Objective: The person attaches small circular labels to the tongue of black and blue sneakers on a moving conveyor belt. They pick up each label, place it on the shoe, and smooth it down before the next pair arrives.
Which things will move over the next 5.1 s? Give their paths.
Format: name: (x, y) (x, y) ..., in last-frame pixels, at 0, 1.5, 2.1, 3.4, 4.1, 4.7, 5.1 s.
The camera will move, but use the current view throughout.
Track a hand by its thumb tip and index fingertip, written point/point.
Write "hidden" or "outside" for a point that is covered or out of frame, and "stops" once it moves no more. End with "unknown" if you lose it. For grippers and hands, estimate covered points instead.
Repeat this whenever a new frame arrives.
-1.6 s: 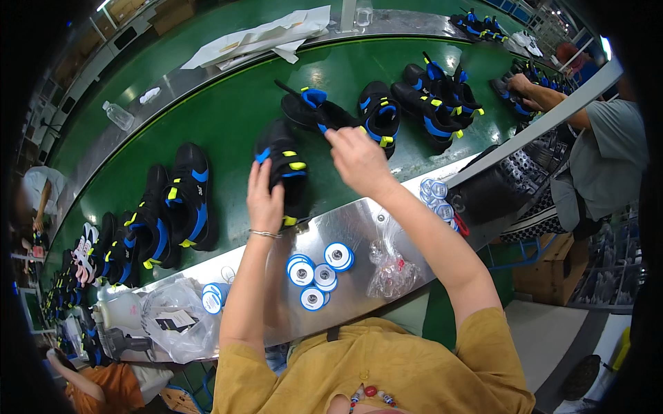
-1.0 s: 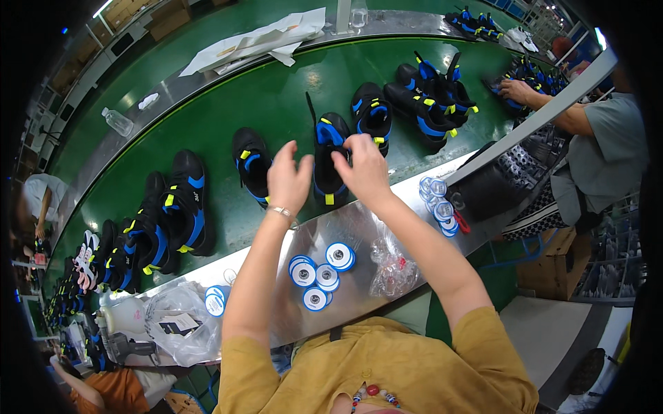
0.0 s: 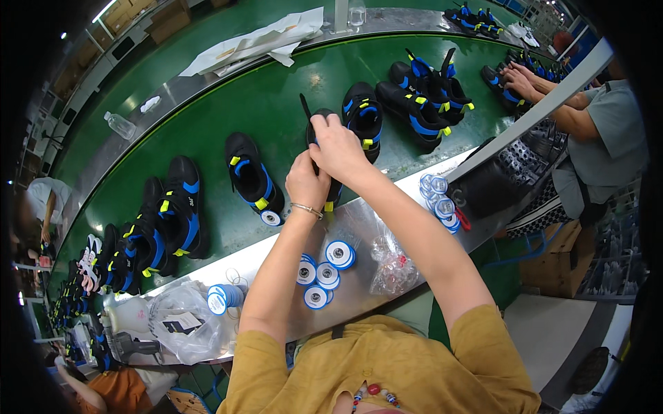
black and blue sneaker: (325, 157) (310, 163) (296, 167) (267, 178) stops
round blue and white tag: (339, 253) (339, 253) (339, 253) (339, 253) (339, 253) (339, 253) (348, 242)
thin clear plastic loop fastener: hidden hidden hidden hidden (403, 209) (446, 175) (400, 213)
left hand: (319, 159)/(313, 151) (298, 168)/(303, 151) (278, 188)/(284, 175) (250, 170)/(246, 159) (404, 258)/(397, 236) (395, 255)/(396, 234) (345, 243)/(339, 231)
right hand: (318, 143)/(320, 129) (324, 182)/(316, 172) (307, 141)/(306, 143) (406, 200)/(405, 198) (397, 198)/(397, 199) (452, 166)/(448, 169) (406, 215)/(401, 214)

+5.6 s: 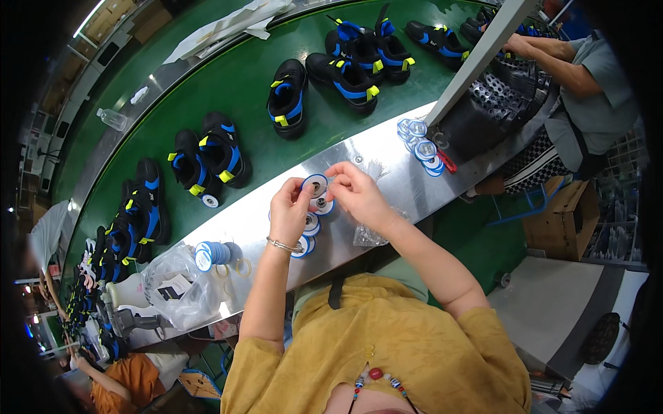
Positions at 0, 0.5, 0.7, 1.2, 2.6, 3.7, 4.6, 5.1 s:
black and blue sneaker: (287, 98) (287, 98) (287, 98) (287, 98) (287, 98) (270, 103) (266, 105) (264, 106)
round blue and white tag: (315, 186) (320, 181) (322, 180) (326, 183) (280, 131) (270, 135) (264, 139) hidden
thin clear plastic loop fastener: (327, 178) (326, 169) (328, 169) (323, 170) (273, 125) (266, 130) (262, 134) (261, 137)
left hand: (312, 187)/(310, 186) (319, 183)/(320, 178) (321, 183)/(322, 178) (321, 173)/(319, 174) (253, 130)/(254, 129) (260, 136)/(259, 128) (263, 142)/(258, 122) (263, 144)/(257, 123)
right hand: (332, 184)/(328, 175) (333, 172)/(331, 163) (334, 171)/(332, 163) (330, 172)/(323, 167) (286, 121)/(285, 120) (272, 126)/(273, 129) (268, 133)/(267, 135) (269, 137)/(268, 137)

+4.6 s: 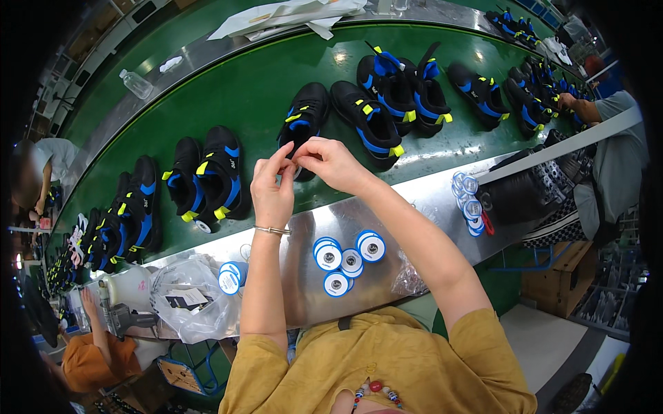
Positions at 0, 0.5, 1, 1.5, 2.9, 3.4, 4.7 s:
round blue and white tag: (296, 171) hidden hidden hidden (293, 184) stops
round blue and white tag: hidden hidden hidden (391, 240) (391, 240) (391, 240) (398, 223)
thin clear plastic loop fastener: hidden hidden hidden hidden (498, 175) (434, 239) (421, 226)
left hand: (292, 168)/(291, 144) (291, 170)/(289, 145) (291, 168)/(289, 146) (273, 184)/(265, 173) (445, 254)/(453, 238) (432, 247)/(432, 247) (396, 219)/(389, 215)
right hand: (300, 159)/(298, 160) (300, 163)/(299, 162) (299, 161)/(300, 162) (436, 199)/(440, 197) (497, 178)/(497, 173) (444, 236)/(435, 231) (425, 227)/(425, 229)

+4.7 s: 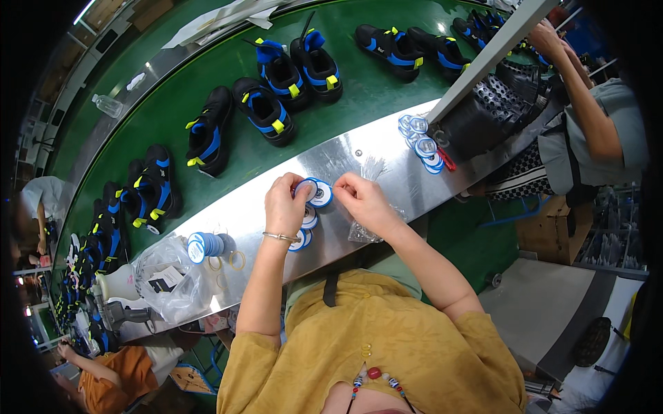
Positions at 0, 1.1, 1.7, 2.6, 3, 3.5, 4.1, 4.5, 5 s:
black and blue sneaker: (282, 76) (282, 76) (285, 74) (315, 93) (312, 93) (308, 89) (301, 92) (294, 92) (290, 90)
black and blue sneaker: (318, 66) (318, 66) (331, 74) (318, 83) stops
round blue and white tag: (306, 189) (321, 170) (363, 156) (350, 117) (341, 125) (330, 135) (323, 133) (317, 137) (313, 141)
thin clear plastic loop fastener: (331, 188) (329, 165) (361, 147) (337, 123) (327, 128) (323, 115) (315, 118) (304, 122) (302, 129)
left hand: (308, 186)/(302, 183) (323, 154)/(318, 154) (333, 100)/(326, 88) (320, 125)/(322, 127) (318, 127)/(320, 129) (324, 121)/(325, 119) (312, 122)/(312, 123) (301, 129)/(304, 115) (297, 134)/(297, 110)
right hand: (336, 189)/(338, 191) (336, 162)/(337, 163) (362, 149)/(363, 152) (352, 123)/(353, 123) (336, 128)/(334, 126) (331, 112)/(328, 111) (318, 116)/(318, 114) (306, 122)/(308, 120) (303, 129)/(306, 127)

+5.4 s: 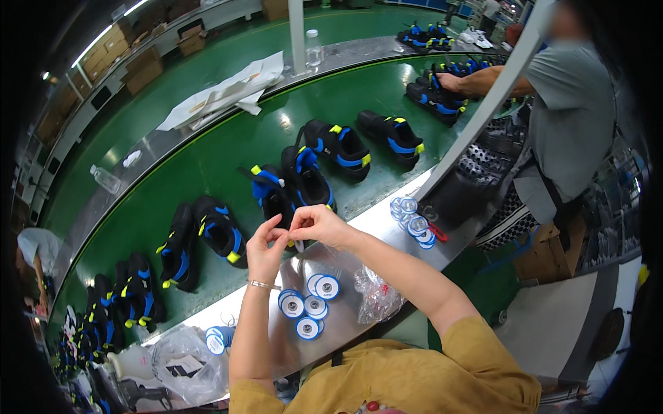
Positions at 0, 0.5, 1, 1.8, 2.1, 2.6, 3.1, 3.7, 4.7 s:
black and blue sneaker: (272, 199) (272, 207) (266, 220) (258, 224) (260, 219) (270, 217) (267, 218) (264, 221) (208, 248)
black and blue sneaker: (310, 181) (310, 181) (310, 181) (310, 181) (310, 181) (310, 181) (310, 181) (310, 181) (295, 187)
round blue and white tag: (299, 244) (293, 258) stops
left hand: (286, 234)/(278, 216) (260, 189)/(255, 169) (253, 215)/(259, 206) (266, 211)/(233, 189) (261, 226)/(238, 208) (280, 228)/(257, 202) (285, 237)/(261, 205) (280, 241)/(259, 214) (283, 194)/(273, 179)
right hand: (290, 236)/(293, 234) (272, 196)/(276, 188) (280, 190)/(284, 186) (255, 212)/(248, 202) (268, 208)/(260, 205) (305, 226)/(296, 213) (293, 220)/(282, 211) (292, 232)/(270, 224) (312, 183)/(303, 160)

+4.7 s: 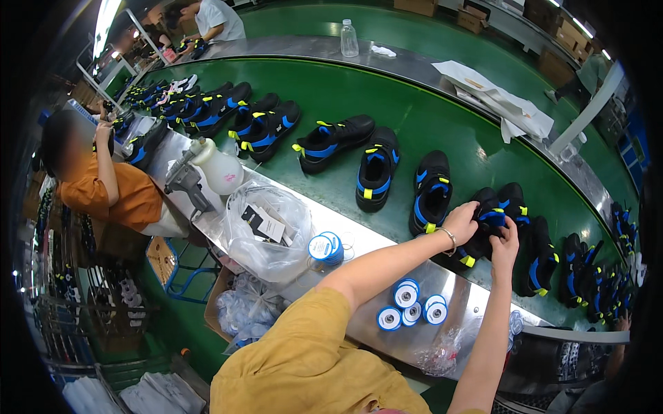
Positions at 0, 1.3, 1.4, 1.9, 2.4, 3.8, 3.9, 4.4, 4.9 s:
black and blue sneaker: (480, 226) (477, 233) (477, 230) (473, 225) (465, 222) (462, 218) (462, 219) (453, 212) (441, 207)
left hand: (473, 221)/(477, 203) (471, 230)/(472, 226) (476, 230)/(475, 226) (467, 234)/(467, 226) (458, 229)/(461, 225) (436, 224)/(448, 221) (433, 222)/(446, 220) (420, 215)/(432, 210) (421, 197)/(429, 190)
right hand: (492, 238)/(503, 218) (491, 235)/(488, 224) (496, 239)/(495, 230) (494, 237)/(492, 230) (480, 228)/(477, 212) (480, 215)/(478, 215) (478, 221)/(477, 221) (449, 234)/(449, 232) (485, 271)/(483, 274)

